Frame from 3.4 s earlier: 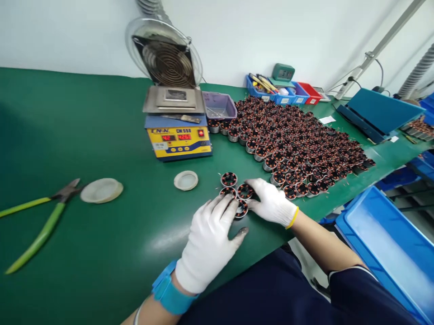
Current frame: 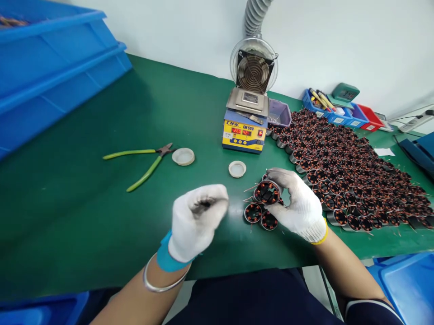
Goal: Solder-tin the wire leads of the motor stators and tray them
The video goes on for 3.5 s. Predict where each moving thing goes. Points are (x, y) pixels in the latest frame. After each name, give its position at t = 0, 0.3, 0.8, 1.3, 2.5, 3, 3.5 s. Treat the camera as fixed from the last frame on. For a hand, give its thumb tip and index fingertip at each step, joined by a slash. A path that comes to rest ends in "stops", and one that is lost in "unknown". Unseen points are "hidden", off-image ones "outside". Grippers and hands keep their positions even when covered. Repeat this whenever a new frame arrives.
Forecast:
copper-wound motor stator: (268, 192) (260, 189) (253, 162) (250, 162) hidden (257, 71) (296, 149)
left hand: (231, 196)/(224, 210) (247, 191)/(238, 203) (241, 181)/(223, 151) (240, 175)/(227, 150) (242, 177)/(229, 156) (243, 178)/(230, 156) (244, 178)/(227, 155)
right hand: (272, 200)/(265, 179) (265, 197)/(259, 175) (257, 170)/(253, 158) (254, 171)/(251, 157) unknown

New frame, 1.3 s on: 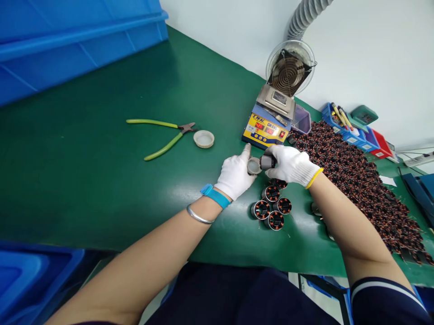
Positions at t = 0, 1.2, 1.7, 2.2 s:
copper-wound motor stator: (268, 161) hidden (295, 76) (317, 159)

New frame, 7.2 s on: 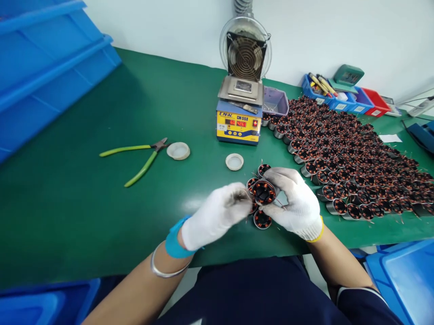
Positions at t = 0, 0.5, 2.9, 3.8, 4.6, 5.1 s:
copper-wound motor stator: (263, 192) (252, 145) (236, 56) hidden (275, 171) (275, 171)
copper-wound motor stator: hidden hidden hidden hidden (322, 197) (254, 193)
left hand: (251, 198)/(244, 207) (240, 174)/(217, 140) (241, 165)/(220, 141) (243, 164)/(220, 140) (243, 166)/(225, 138) (244, 176)/(259, 197)
right hand: (265, 202)/(262, 177) (255, 156)/(252, 136) (239, 70)/(240, 72) unknown

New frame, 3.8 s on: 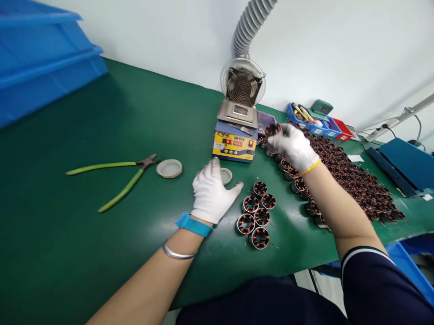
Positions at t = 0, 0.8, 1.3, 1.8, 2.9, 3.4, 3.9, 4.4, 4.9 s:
copper-wound motor stator: hidden (310, 211) (253, 212) (239, 197) (243, 208) (247, 214) (251, 220) (264, 202) (258, 180)
left hand: (239, 182)/(217, 159) (240, 184)/(224, 158) (250, 197)/(260, 216) (258, 205)/(246, 196) (238, 192)/(246, 195) unknown

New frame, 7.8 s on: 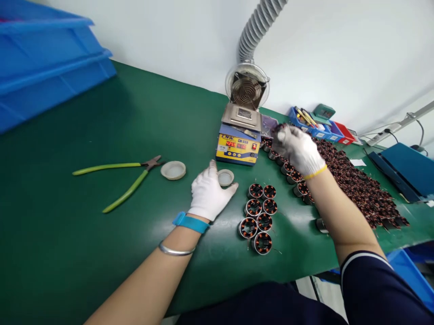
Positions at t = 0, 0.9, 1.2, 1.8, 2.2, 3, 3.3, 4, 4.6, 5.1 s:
copper-wound motor stator: (279, 135) (278, 218) stops
copper-wound motor stator: hidden (321, 227) (284, 226) (247, 197) (243, 213) (241, 206) (251, 219) (264, 204) (242, 167) (240, 169)
left hand: (234, 183)/(212, 161) (236, 178)/(220, 156) (244, 194)/(248, 191) (243, 186)/(246, 197) (237, 181)/(245, 203) (235, 189)/(252, 211) (253, 198)/(250, 224) (258, 202)/(243, 215) (236, 191)/(217, 162) (230, 185)/(218, 160)
right hand: (277, 134)/(278, 132) (319, 234)/(318, 217) (286, 240)/(284, 215) (266, 200)/(261, 198) (253, 205)/(248, 209) (280, 195)/(282, 176) (256, 225)/(245, 204) (269, 211)/(263, 192) (246, 176)/(240, 162) (243, 179)/(238, 163)

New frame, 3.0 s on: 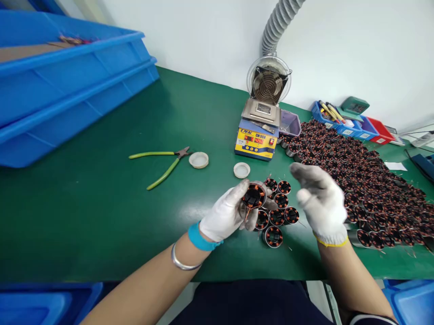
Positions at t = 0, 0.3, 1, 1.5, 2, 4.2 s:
copper-wound motor stator: (254, 196) (263, 210) (276, 197) (258, 161) (256, 163) (298, 124)
left hand: (248, 179)/(264, 202) (265, 189)/(262, 215) (270, 194)/(256, 205) (251, 184)/(235, 155) (246, 178)/(236, 153) (247, 177)/(234, 157)
right hand: (294, 190)/(297, 170) (267, 217)/(257, 195) (282, 205)/(276, 185) (261, 170)/(256, 156) (258, 173)/(255, 157) (297, 120)/(299, 125)

